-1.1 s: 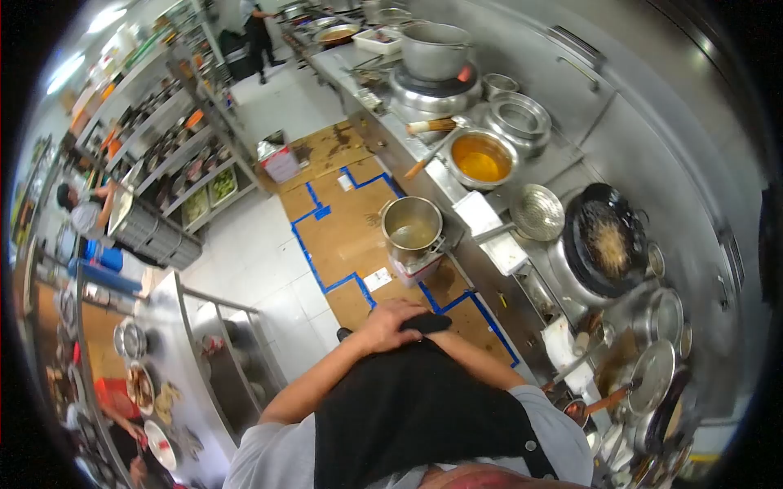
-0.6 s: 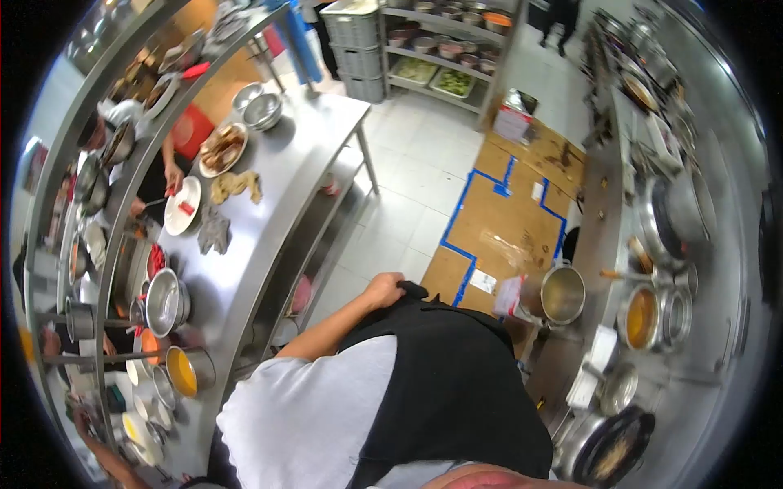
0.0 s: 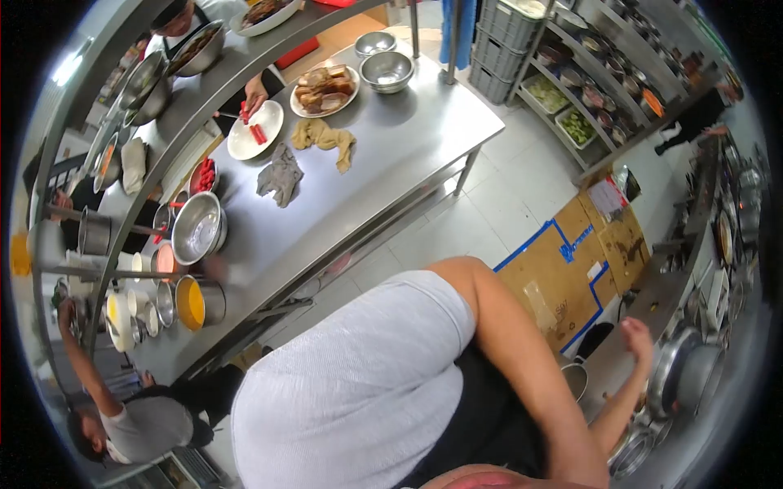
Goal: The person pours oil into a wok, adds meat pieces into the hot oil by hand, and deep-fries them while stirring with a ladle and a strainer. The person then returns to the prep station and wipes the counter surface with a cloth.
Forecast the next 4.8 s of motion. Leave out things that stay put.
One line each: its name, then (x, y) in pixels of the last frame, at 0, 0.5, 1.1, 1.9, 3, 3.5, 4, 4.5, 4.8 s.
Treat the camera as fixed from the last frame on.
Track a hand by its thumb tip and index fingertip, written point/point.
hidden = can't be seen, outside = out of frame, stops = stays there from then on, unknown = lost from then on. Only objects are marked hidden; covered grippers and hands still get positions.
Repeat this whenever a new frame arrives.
gray cloth: (280, 176) (280, 176) (280, 176) (286, 170) (311, 192) stops
left hand: outside (626, 324)/(630, 315) (345, 224)/(336, 215) (300, 165)/(300, 162) (376, 225)/(375, 219) (483, 285)/(475, 261) (489, 308)/(483, 306) unknown
right hand: (625, 323)/(624, 321) (547, 281)/(546, 283) (549, 260)/(549, 261) (486, 258)/(491, 255) (346, 162)/(338, 138) (425, 192)/(413, 183) (528, 194)/(522, 186) unknown

